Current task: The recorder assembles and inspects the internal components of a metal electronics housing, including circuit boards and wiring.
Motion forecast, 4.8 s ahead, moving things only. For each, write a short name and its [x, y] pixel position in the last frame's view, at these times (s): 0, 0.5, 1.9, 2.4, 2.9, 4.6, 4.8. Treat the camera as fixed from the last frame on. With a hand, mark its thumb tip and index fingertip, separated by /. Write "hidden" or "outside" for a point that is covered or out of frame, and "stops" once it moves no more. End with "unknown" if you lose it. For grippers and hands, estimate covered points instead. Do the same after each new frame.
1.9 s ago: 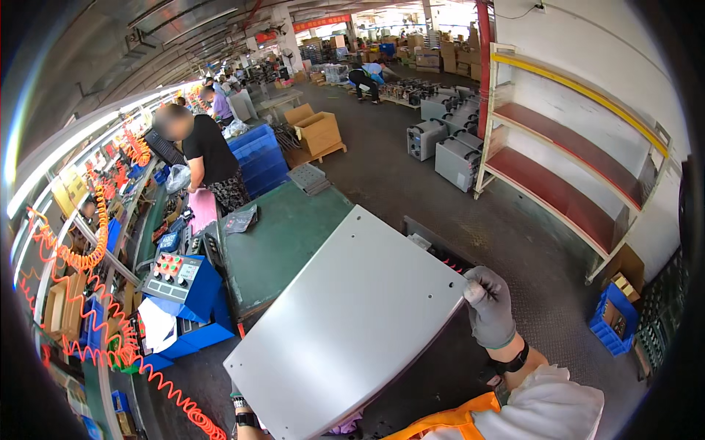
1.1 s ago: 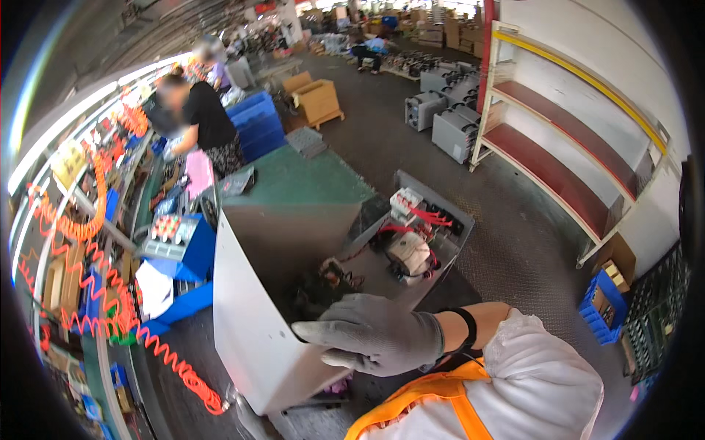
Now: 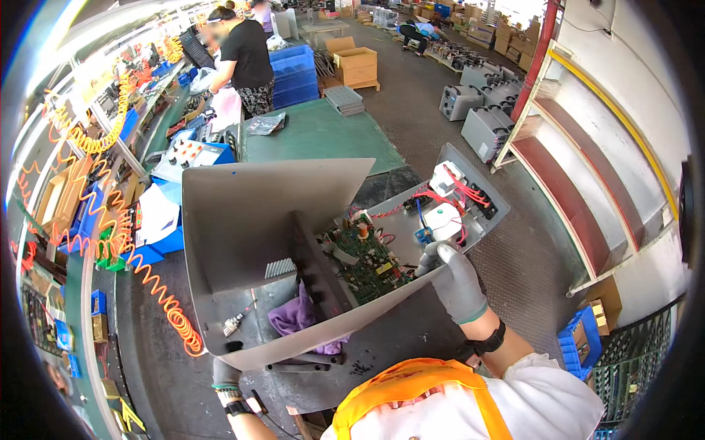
gray U-shaped metal housing cover: [275, 255] [268, 267] outside outside outside outside outside
left hand: [240, 353]/[239, 350] [240, 320]/[241, 318] outside unknown
right hand: [441, 250]/[424, 250] [448, 258]/[436, 270] [382, 339]/[379, 352] [276, 424]/[269, 429] outside [359, 338]/[360, 334] [353, 335]/[359, 335]

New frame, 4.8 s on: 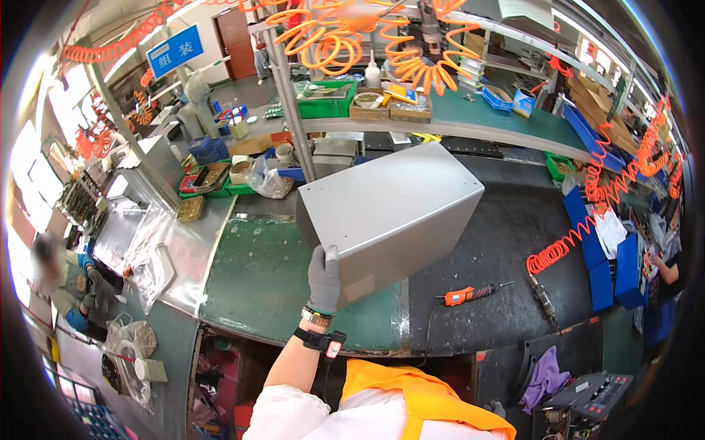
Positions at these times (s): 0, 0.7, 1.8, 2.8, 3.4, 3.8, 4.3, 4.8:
gray U-shaped metal housing cover: [388, 220] [384, 219] [387, 218] [372, 227] [373, 222] [378, 224] [395, 217] [443, 225]
left hand: [330, 251]/[330, 246] [329, 274]/[328, 271] [350, 262]/[351, 256] [303, 235]/[279, 219] [410, 219]/[393, 194] [445, 235]/[435, 201] [446, 228]/[443, 204] [444, 224]/[436, 203]
right hand: [491, 402]/[489, 407] [493, 401]/[487, 403] [499, 385]/[496, 388] [496, 398]/[494, 401] [493, 399]/[491, 404] [493, 402]/[488, 404] [490, 404]/[483, 404] [481, 394]/[471, 392]

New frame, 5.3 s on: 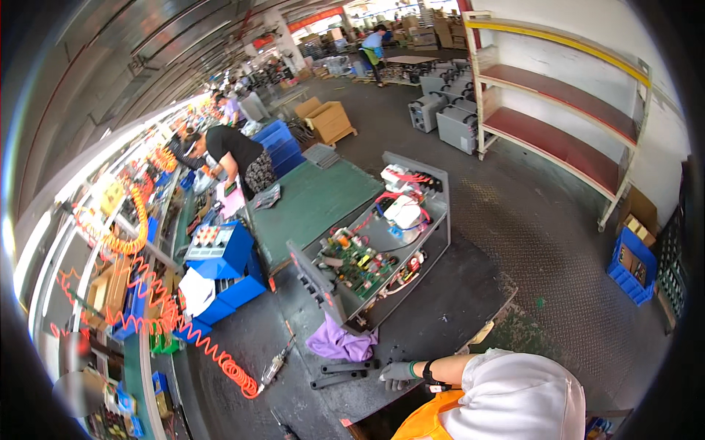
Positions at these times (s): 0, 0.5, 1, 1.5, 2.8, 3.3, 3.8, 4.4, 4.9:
left hand: outside [354, 375]/[327, 372] [367, 356]/[344, 356] [365, 361]/[346, 360] stops
right hand: [381, 377]/[381, 383] [453, 311]/[450, 319] [486, 300]/[482, 309] [489, 301]/[486, 309] [487, 298]/[484, 307] [484, 299]/[479, 308] stops

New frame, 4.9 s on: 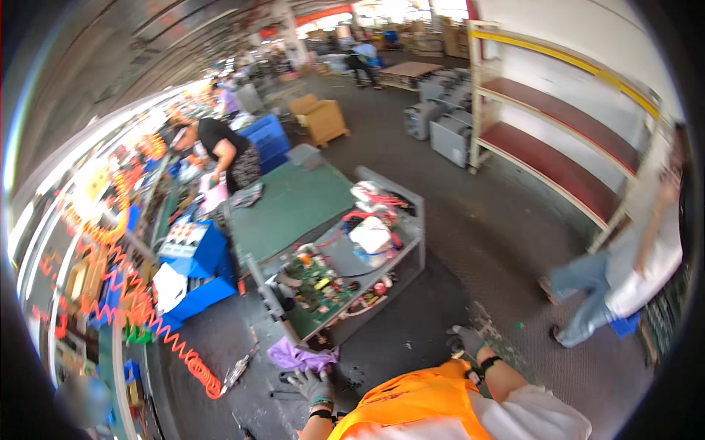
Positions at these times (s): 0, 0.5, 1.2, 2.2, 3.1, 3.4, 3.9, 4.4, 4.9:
left hand: [324, 372]/[308, 369] [326, 371]/[310, 369] [284, 314]/[273, 299] [288, 308]/[290, 302] [278, 321]/[282, 319] [278, 320]/[281, 316] [274, 318]/[278, 313] [296, 293]/[293, 295] [302, 299]/[297, 297]
right hand: [455, 327]/[447, 333] [457, 326]/[450, 332] [458, 326]/[452, 332] [422, 211]/[419, 202] [415, 227]/[421, 200] [394, 202]/[397, 191] [390, 200]/[393, 195] [386, 200]/[391, 198] [385, 203]/[394, 198]

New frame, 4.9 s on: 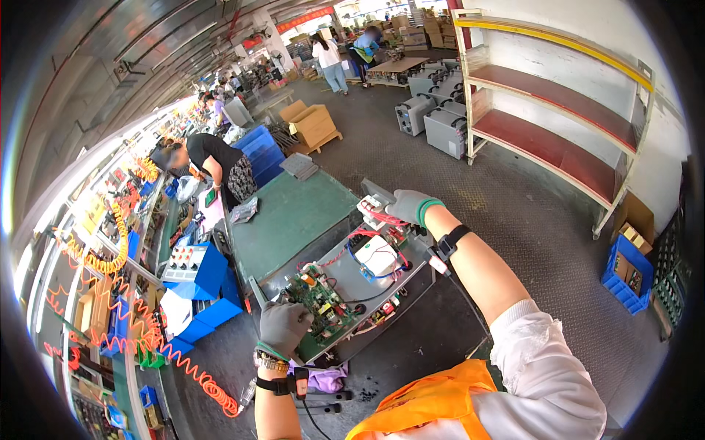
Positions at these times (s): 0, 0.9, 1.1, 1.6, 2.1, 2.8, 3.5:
left hand: [310, 317]/[305, 315] [319, 312]/[311, 313] [321, 311]/[313, 311] [319, 309]/[312, 310] [320, 308]/[314, 308] stops

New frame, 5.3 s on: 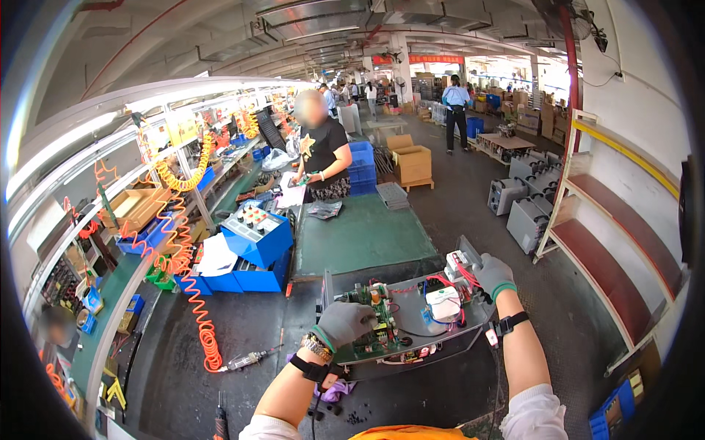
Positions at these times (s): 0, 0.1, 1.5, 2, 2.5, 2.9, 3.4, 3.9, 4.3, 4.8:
left hand: [377, 322]/[372, 317] [377, 322]/[373, 317] [135, 421]/[138, 430] [289, 322]/[284, 306] [358, 320]/[357, 310] [358, 313]/[352, 306] [363, 309]/[357, 305] [360, 309]/[358, 291] [359, 309]/[355, 286] [346, 296]/[331, 273]

